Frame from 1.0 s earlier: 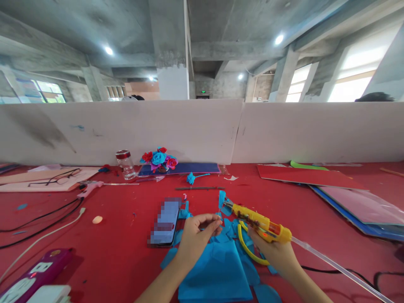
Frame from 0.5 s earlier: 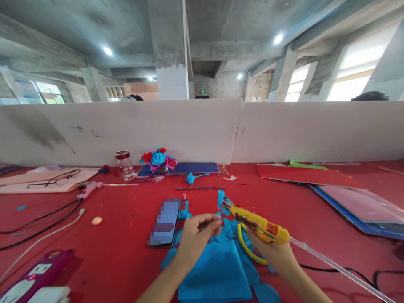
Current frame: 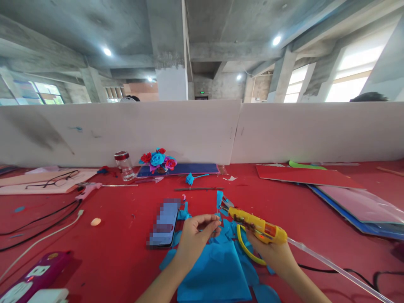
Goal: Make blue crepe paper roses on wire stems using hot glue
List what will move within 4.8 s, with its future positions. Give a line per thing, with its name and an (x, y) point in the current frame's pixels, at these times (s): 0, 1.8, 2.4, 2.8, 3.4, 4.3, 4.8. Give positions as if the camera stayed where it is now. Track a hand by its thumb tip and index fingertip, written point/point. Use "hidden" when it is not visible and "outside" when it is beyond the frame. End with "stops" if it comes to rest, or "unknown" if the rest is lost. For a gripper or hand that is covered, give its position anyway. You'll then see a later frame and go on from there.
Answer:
yellow hot glue gun: (261, 226) hidden (291, 216) stops
blue paper rosebud on wire stem: (219, 200) (210, 194) (210, 194) (210, 195) (215, 198) (216, 199) (218, 201)
left hand: (221, 220)/(221, 220) (213, 213)/(212, 211) (213, 212)/(212, 211) (213, 214)/(215, 214) (218, 219)/(218, 218) (221, 220)/(220, 220) (222, 222)/(222, 223)

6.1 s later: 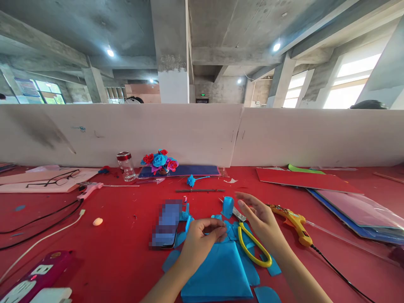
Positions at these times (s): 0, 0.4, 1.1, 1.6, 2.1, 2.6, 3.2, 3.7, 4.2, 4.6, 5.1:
blue paper rosebud on wire stem: (227, 206) (228, 207) (228, 208) (227, 210) (227, 210) (228, 211) (229, 223) (232, 238) (233, 235) (230, 227) (230, 218)
right hand: (239, 202)/(235, 199) (232, 208)/(232, 215) (230, 209)/(231, 216) (231, 216)/(231, 222) (232, 218)/(234, 222) (231, 219)/(231, 223) (237, 223)/(237, 227) (239, 245)/(234, 231) (229, 237)/(231, 228) (232, 234)/(232, 228) (233, 226)/(232, 226)

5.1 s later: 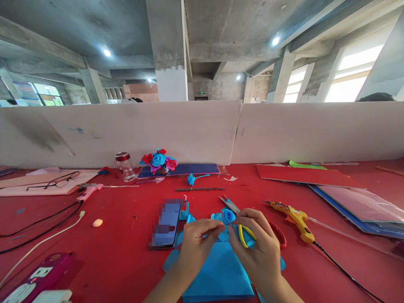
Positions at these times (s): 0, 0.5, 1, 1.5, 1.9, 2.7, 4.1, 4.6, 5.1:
yellow hot glue gun: (294, 215) (294, 215) (294, 215) (294, 215) (294, 215) (288, 198) (253, 211) stops
blue paper rosebud on wire stem: (229, 217) (228, 217) (225, 214) (226, 213) (217, 203) (208, 193) (216, 196) stops
left hand: (222, 227)/(228, 230) (222, 226)/(228, 229) (223, 226)/(226, 228) (223, 226)/(228, 226) (223, 221)/(224, 222) (210, 209)/(210, 209) (212, 212)/(214, 215) stops
right hand: (232, 225)/(231, 225) (233, 225)/(231, 226) (233, 223)/(233, 221) (232, 221)/(230, 222) (240, 214)/(236, 211) (290, 204)/(290, 215) (239, 220)/(250, 224) stops

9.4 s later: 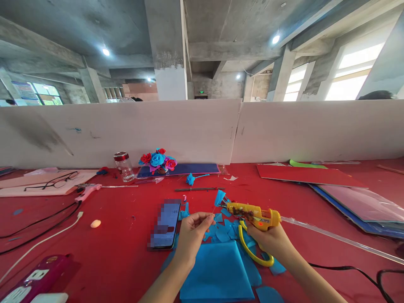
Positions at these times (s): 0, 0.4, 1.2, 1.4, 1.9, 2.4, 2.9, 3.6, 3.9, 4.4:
yellow hot glue gun: (258, 215) (257, 215) (257, 215) (259, 214) (259, 214) (259, 213) (258, 214) (257, 215) (271, 207) (273, 204)
right hand: (245, 224)/(252, 226) (244, 224)/(252, 228) (243, 223)/(249, 226) (243, 222)/(250, 227) (243, 222)/(252, 229) (243, 223)/(251, 229) (242, 221)/(250, 228) (242, 222)/(248, 229) (255, 209)/(257, 221) (257, 204)/(260, 215)

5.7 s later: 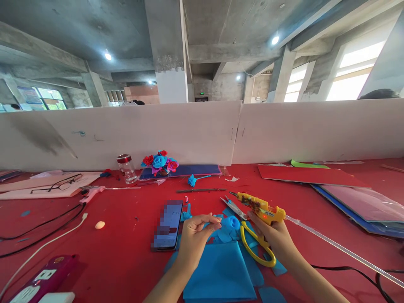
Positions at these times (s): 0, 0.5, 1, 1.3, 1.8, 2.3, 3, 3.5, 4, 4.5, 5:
yellow hot glue gun: (264, 210) (264, 208) (265, 207) (264, 208) (262, 209) (262, 208) (280, 205) stops
blue paper rosebud on wire stem: (232, 224) (224, 243) (219, 211) (215, 207) (222, 214) (228, 208) (218, 199) (216, 197) (213, 195) (206, 196) (205, 195)
left hand: (221, 222)/(219, 223) (220, 223)/(219, 227) (218, 219)/(215, 220) (219, 219)/(226, 222) (222, 223)/(220, 224) (221, 220)/(224, 223) (210, 211)/(214, 214) (211, 211)/(213, 211) (210, 211)/(213, 214) stops
right hand: (249, 211)/(258, 222) (249, 210)/(258, 223) (250, 209)/(259, 222) (250, 210)/(256, 220) (248, 211)/(255, 221) (248, 212)/(252, 219) (276, 202)/(277, 206) unknown

